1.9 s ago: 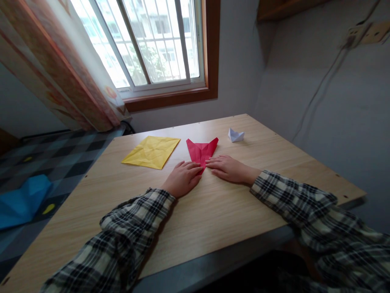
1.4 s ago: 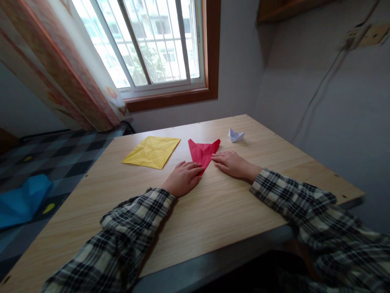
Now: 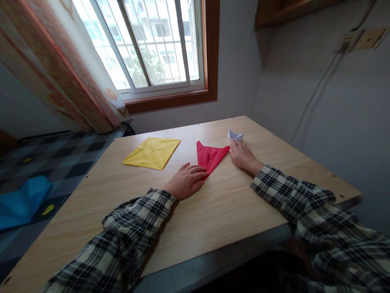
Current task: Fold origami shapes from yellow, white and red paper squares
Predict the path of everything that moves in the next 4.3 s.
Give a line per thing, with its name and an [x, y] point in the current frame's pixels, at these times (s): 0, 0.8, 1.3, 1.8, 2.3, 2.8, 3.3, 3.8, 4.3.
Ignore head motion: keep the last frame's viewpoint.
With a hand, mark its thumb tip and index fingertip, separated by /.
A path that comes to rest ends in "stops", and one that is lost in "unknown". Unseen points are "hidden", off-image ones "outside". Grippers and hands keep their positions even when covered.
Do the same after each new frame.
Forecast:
right hand: [229, 150]/[230, 141] [214, 172]/[206, 170] [217, 174]/[208, 178] [216, 169]/[209, 172] [222, 160]/[217, 160] [226, 155]/[222, 154] [223, 153]/[220, 149] [218, 166]/[212, 166] [216, 172]/[212, 171]

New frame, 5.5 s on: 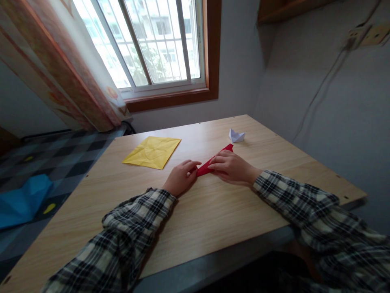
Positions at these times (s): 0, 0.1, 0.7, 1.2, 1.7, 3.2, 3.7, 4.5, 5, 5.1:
left hand: [196, 170]/[202, 165] [196, 170]/[203, 167] [200, 174]/[205, 173] [202, 175]/[207, 171] [200, 175]/[207, 172] [201, 178]/[208, 175] [199, 174]/[204, 170] stops
right hand: [213, 173]/[208, 172] [213, 172]/[209, 173] [215, 172]/[209, 174] [215, 172]/[210, 173] [210, 174]/[203, 168] [218, 159]/[216, 150] [213, 173]/[204, 171] [216, 164]/[210, 164] [221, 159]/[219, 158] [221, 158]/[220, 157]

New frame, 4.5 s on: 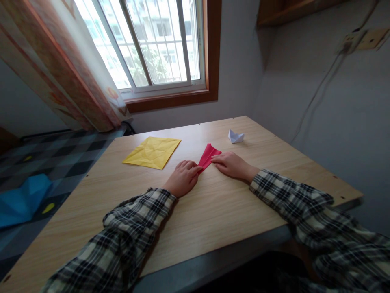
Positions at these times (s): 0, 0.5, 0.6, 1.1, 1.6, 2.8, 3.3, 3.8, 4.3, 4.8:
right hand: [215, 165]/[210, 164] [220, 159]/[218, 159] [220, 159]/[219, 158] [211, 172]/[204, 170] [214, 166]/[209, 165] [217, 163]/[213, 162] [208, 174]/[202, 171] [216, 163]/[212, 163] [223, 156]/[223, 158] [213, 168]/[208, 166]

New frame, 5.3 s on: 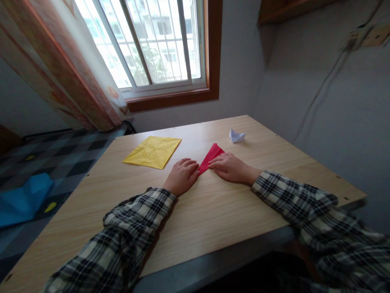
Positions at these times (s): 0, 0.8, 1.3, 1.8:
red origami paper: [211, 156] [212, 168] stops
left hand: [200, 172]/[201, 169] [203, 176]/[207, 173] stops

